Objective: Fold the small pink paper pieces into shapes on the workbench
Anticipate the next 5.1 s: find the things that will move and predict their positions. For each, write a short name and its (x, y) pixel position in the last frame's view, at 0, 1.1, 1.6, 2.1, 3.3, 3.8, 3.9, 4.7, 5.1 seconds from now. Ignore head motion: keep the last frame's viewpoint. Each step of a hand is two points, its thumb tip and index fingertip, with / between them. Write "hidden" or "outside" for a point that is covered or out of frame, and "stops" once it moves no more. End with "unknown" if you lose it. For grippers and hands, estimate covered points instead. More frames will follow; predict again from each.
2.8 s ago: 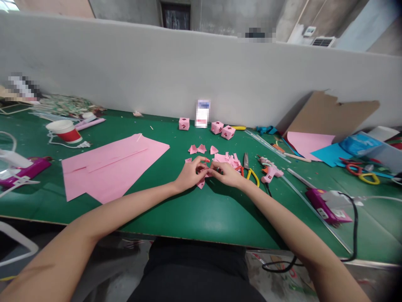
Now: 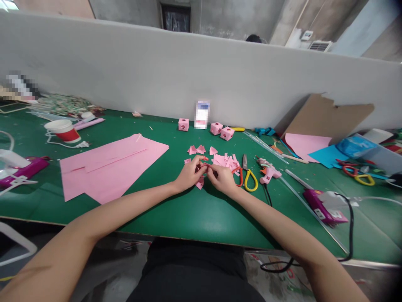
right hand: (208, 169)/(211, 177) (208, 167)/(208, 175) (209, 167)/(207, 166) (210, 164)/(210, 166) (207, 166)/(208, 169) (208, 168)/(211, 170) (207, 169)/(211, 172) (208, 171)/(212, 176) (207, 172)/(208, 176)

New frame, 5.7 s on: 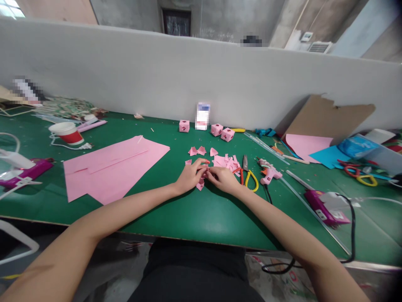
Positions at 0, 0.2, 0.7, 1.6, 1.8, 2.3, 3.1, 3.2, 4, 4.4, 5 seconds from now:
left hand: (207, 168)/(209, 163) (207, 169)/(209, 164) (206, 170)/(209, 165) (206, 170)/(209, 165) (206, 169)/(209, 165) (206, 168)/(209, 164) (208, 169)/(210, 164) (208, 169)/(210, 164) (206, 169)/(207, 163) (202, 162)/(204, 155) (188, 155)/(193, 154)
right hand: (207, 173)/(208, 178) (208, 174)/(209, 179) (207, 175)/(211, 182) (207, 175)/(209, 181) (207, 174)/(209, 181) (207, 173)/(209, 180) (208, 173)/(209, 179) (208, 173)/(210, 179) (207, 172)/(212, 179) (211, 168)/(216, 174) (212, 171)/(217, 176)

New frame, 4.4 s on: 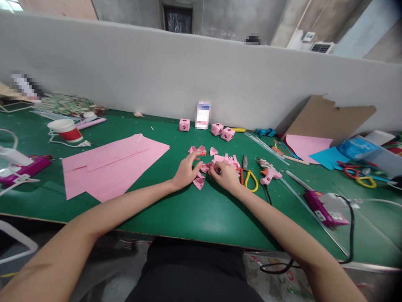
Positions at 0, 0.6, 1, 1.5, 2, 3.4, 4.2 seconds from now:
small pink paper piece: (193, 149) (193, 149) (193, 150) (195, 151) (192, 146) (212, 170) (209, 171)
left hand: (202, 161)/(204, 154) (188, 154)/(193, 153) (193, 154)/(194, 154) (193, 155)/(196, 153) (191, 150)/(192, 147) (210, 172)/(208, 165) (209, 174)/(207, 166)

